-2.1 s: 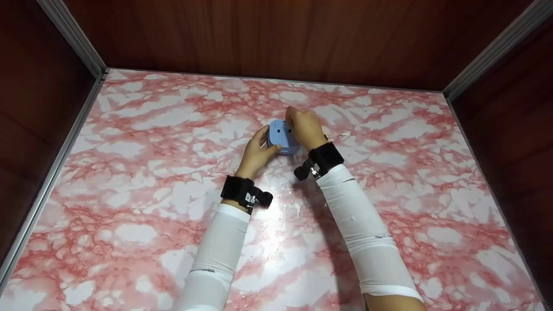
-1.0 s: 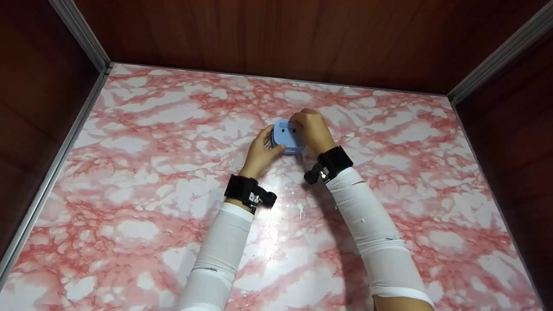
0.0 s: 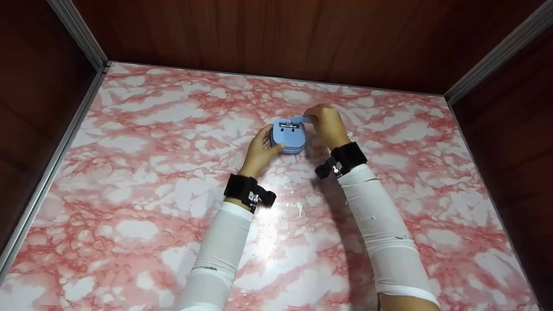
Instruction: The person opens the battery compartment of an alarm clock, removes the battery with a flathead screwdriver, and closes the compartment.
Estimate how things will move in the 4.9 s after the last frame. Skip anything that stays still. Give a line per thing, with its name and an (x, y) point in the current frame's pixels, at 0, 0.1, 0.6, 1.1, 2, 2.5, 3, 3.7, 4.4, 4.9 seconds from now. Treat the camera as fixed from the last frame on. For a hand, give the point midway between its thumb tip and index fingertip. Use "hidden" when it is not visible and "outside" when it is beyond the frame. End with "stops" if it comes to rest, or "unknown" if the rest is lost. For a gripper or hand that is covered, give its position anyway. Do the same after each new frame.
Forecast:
light blue battery cover: (302, 119) (303, 119) (323, 120) (340, 121) (362, 120) (367, 120) (367, 126) stops
right hand: (312, 114) (316, 114) (332, 115) (351, 115) (372, 113) (378, 115) (377, 121) stops

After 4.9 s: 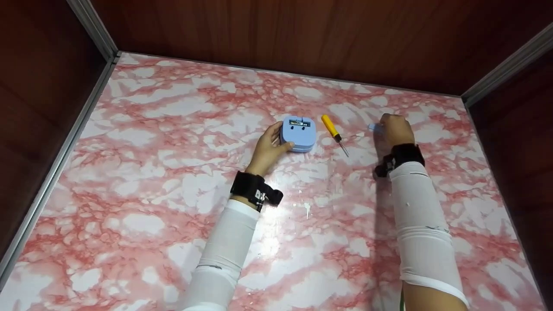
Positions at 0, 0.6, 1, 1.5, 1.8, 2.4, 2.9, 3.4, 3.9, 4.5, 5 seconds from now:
yellow-handled screwdriver: (334, 134) (334, 134) (334, 134) (334, 134) (334, 134) (329, 123) (328, 122) (329, 119) (333, 113) (338, 109) (339, 111)
right hand: (387, 123) (385, 114) (374, 110) (345, 113) (336, 113) (330, 116) (329, 116) (331, 113) (335, 109) (339, 101) (345, 95)

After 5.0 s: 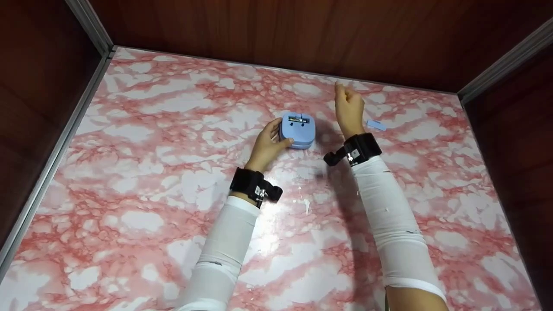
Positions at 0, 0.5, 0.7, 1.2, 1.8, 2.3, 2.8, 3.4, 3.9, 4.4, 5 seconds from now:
yellow-handled screwdriver: (339, 108) (341, 110) (339, 112) (335, 110) (328, 109) (323, 108) (318, 110) (318, 109) (322, 108) (323, 108) (326, 110)
right hand: (344, 92) (359, 84) (358, 85) (360, 88) (352, 89) (345, 89) (335, 90) (334, 86) (343, 85) (348, 86) (354, 89)

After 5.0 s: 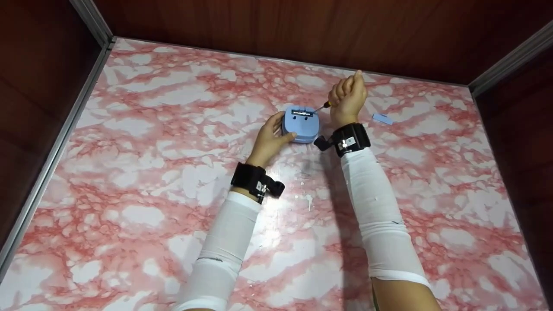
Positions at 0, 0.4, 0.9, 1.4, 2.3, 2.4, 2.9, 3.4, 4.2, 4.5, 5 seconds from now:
yellow-handled screwdriver: (330, 103) (338, 109) (334, 113) (330, 104) (324, 102) (324, 102) (324, 103) (332, 103) (339, 110) stops
right hand: (359, 82) (372, 96) (368, 100) (358, 87) (342, 76) (344, 76) (346, 78) (362, 83) (372, 99) stops

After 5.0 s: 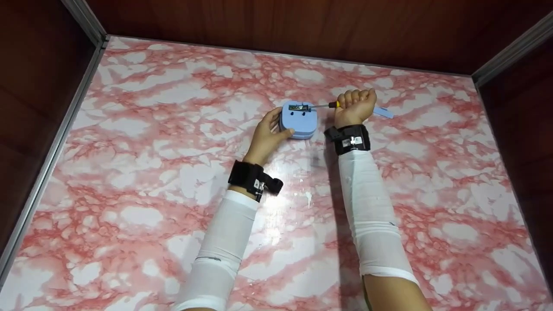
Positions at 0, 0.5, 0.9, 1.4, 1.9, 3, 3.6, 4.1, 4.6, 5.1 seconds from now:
yellow-handled screwdriver: (337, 105) (337, 106) (338, 105) (349, 103) (361, 102) hidden hidden (377, 107) (368, 114) (369, 117)
right hand: (371, 92) (371, 93) (373, 92) (384, 89) (393, 83) (386, 96) (379, 100) (372, 102) (362, 110) (359, 113)

